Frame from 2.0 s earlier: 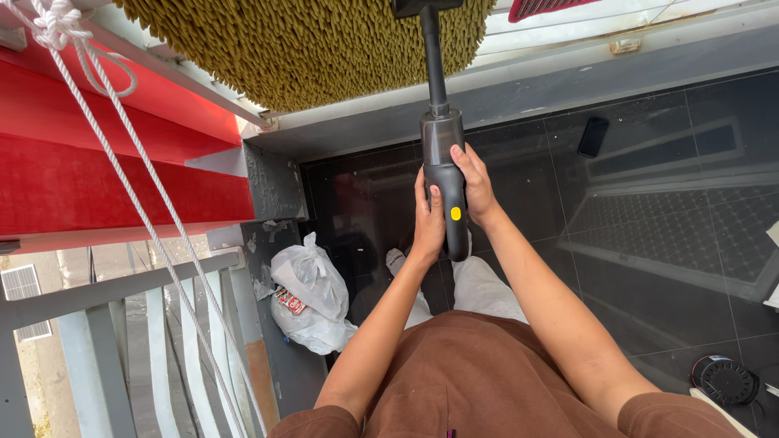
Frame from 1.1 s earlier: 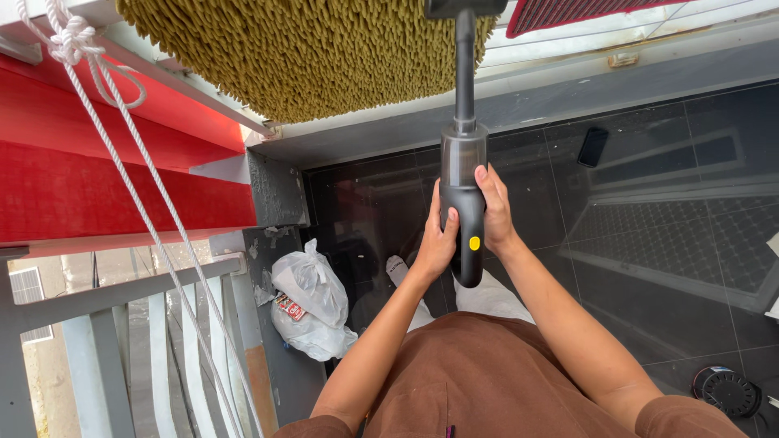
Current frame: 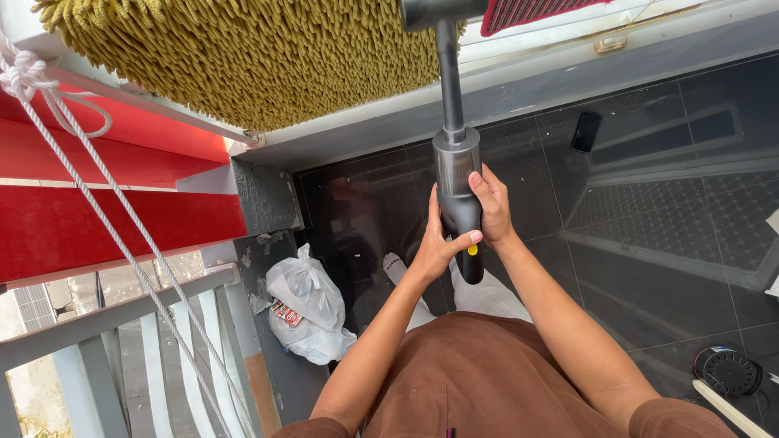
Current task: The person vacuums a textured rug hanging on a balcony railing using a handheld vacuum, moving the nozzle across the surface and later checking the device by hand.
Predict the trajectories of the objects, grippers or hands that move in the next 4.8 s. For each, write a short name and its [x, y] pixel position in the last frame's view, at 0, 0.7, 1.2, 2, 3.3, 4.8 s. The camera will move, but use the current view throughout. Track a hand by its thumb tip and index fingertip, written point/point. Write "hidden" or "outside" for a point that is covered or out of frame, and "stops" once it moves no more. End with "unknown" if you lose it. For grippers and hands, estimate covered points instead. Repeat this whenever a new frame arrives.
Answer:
black handheld vacuum: [458, 168] [436, 177] [467, 167] [445, 185] [460, 173] [457, 177]
left hand: [477, 234]/[446, 177] [449, 211]/[434, 193] [485, 235]/[451, 169] [460, 225]/[445, 200] [479, 227]/[449, 180] [474, 235]/[443, 183]
right hand: [475, 172]/[456, 167] [451, 174]/[436, 181] [488, 169]/[465, 163] [462, 187]/[446, 192] [474, 176]/[457, 175] [472, 182]/[455, 180]

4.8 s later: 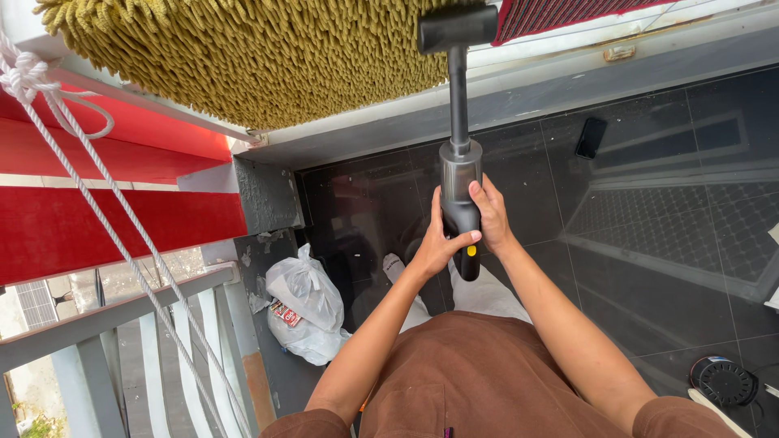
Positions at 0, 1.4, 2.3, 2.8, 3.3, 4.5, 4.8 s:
black handheld vacuum: [460, 178] [433, 174] [443, 179] [429, 174] [433, 185] [445, 180] [441, 177]
left hand: [476, 236]/[446, 183] [450, 215]/[433, 187] [421, 230]/[426, 183] [416, 204]/[433, 197] [419, 219]/[438, 221] [441, 203]/[464, 210] [460, 216]/[449, 204]
right hand: [475, 183]/[458, 180] [448, 173]/[434, 181] [461, 199]/[445, 175] [449, 179]/[430, 183] [454, 197]/[431, 205] [460, 216]/[460, 236] [465, 244]/[465, 260]

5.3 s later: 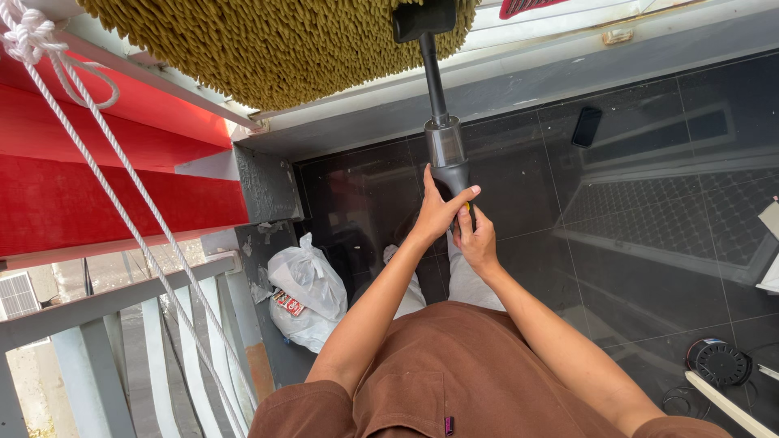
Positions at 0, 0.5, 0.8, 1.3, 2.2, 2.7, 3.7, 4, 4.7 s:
black handheld vacuum: [446, 146] [443, 157] [454, 150] [438, 148] [446, 147] [442, 172] [425, 171] [419, 151] [405, 156]
left hand: [477, 189]/[425, 163] [472, 199]/[435, 178] [483, 203]/[439, 164] [467, 191]/[431, 166] [468, 185]/[429, 169] [456, 204]/[434, 206] [442, 204]/[408, 204] [436, 216]/[400, 190] [413, 216]/[441, 219]
right hand: [462, 206]/[456, 223] [464, 214]/[457, 234] [471, 218]/[460, 235] [459, 205]/[450, 223] [461, 200]/[453, 217] [460, 216]/[453, 236] [445, 217]/[435, 238] [450, 226]/[441, 242] [428, 220]/[419, 234]

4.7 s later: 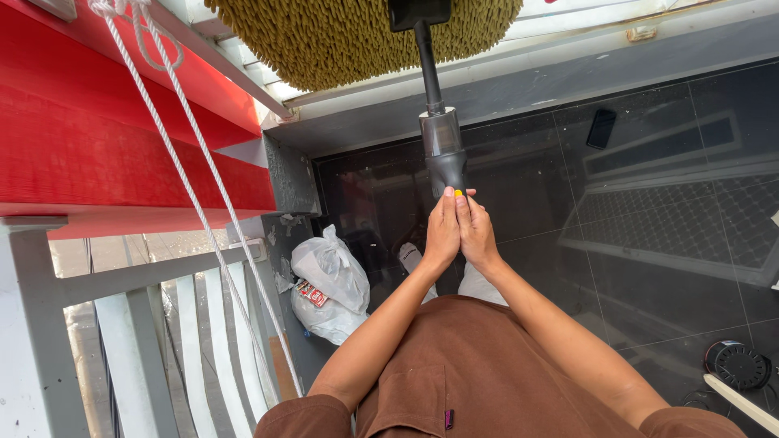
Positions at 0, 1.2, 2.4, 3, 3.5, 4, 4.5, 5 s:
black handheld vacuum: [441, 134] [439, 125] [434, 109] [428, 133] [429, 136] [440, 108] [440, 127] [450, 92]
left hand: [448, 192]/[473, 197] [441, 177]/[469, 185] [459, 187]/[475, 190] [440, 187]/[460, 195] [463, 205]/[475, 209] [469, 177]/[480, 185] [469, 187]/[481, 195] [474, 158]/[485, 165]
right hand: [460, 198]/[450, 213] [457, 190]/[443, 207] [463, 193]/[448, 206] [451, 197]/[439, 215] [462, 212]/[452, 228] [465, 183]/[453, 201] [465, 192]/[452, 209] [467, 164]/[457, 183]

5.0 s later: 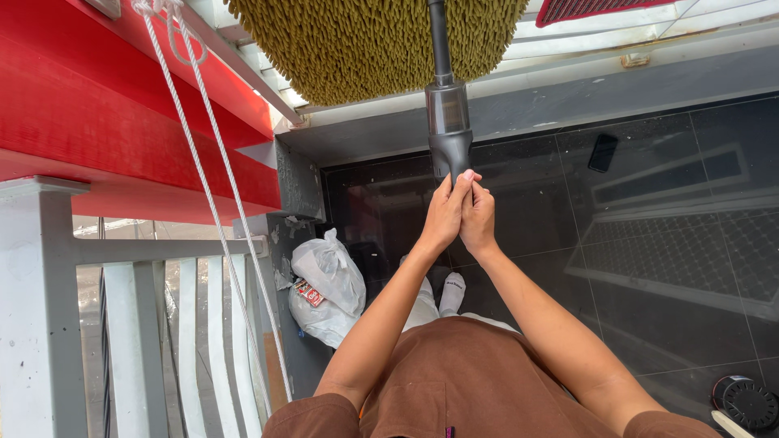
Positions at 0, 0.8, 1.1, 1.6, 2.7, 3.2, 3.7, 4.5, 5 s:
black handheld vacuum: [448, 112] [441, 156] [433, 174] [450, 104] [433, 156] [428, 159] [415, 126] [410, 123] [421, 158]
left hand: [467, 172]/[479, 181] [456, 197]/[465, 206] [454, 212]/[463, 222] [460, 175]/[480, 176] [456, 201]/[455, 211] [458, 214]/[460, 215] [444, 186]/[448, 187] [441, 188]/[447, 184] [450, 214]/[454, 210]
right hand: [462, 179]/[453, 197] [452, 202]/[444, 213] [449, 220]/[442, 231] [466, 182]/[456, 189] [449, 196]/[440, 219] [450, 209]/[444, 236] [437, 179]/[431, 211] [435, 179]/[433, 211] [441, 206]/[439, 234]

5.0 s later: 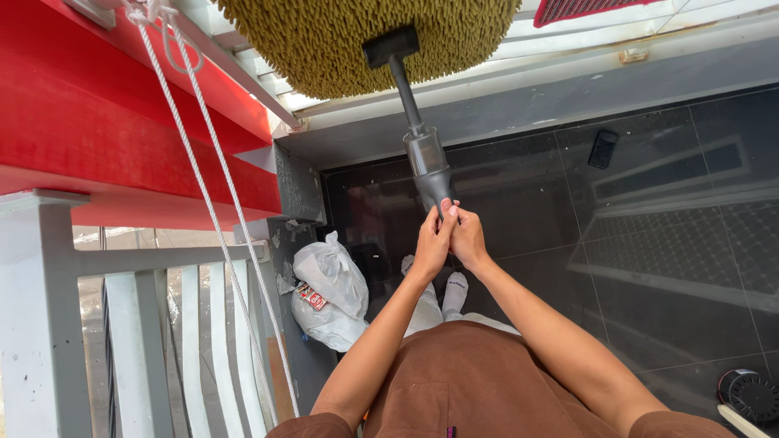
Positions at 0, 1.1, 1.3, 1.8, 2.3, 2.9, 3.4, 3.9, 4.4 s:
black handheld vacuum: [425, 153] [380, 112] [384, 121] [378, 135] [362, 123] [319, 121] [328, 157] [306, 133] [337, 168]
left hand: [454, 209]/[457, 205] [435, 206]/[414, 176] [440, 209]/[413, 179] [425, 219]/[420, 202] [380, 190]/[407, 185] [350, 194]/[378, 181] [346, 218]/[376, 214] [329, 196]/[362, 192] [358, 225]/[384, 222]
right hand: [445, 201]/[443, 229] [412, 175]/[408, 207] [415, 178]/[407, 208] [418, 200]/[410, 227] [388, 187]/[381, 214] [370, 184]/[357, 209] [364, 215]/[357, 241] [351, 195]/[345, 230] [373, 221]/[365, 250]

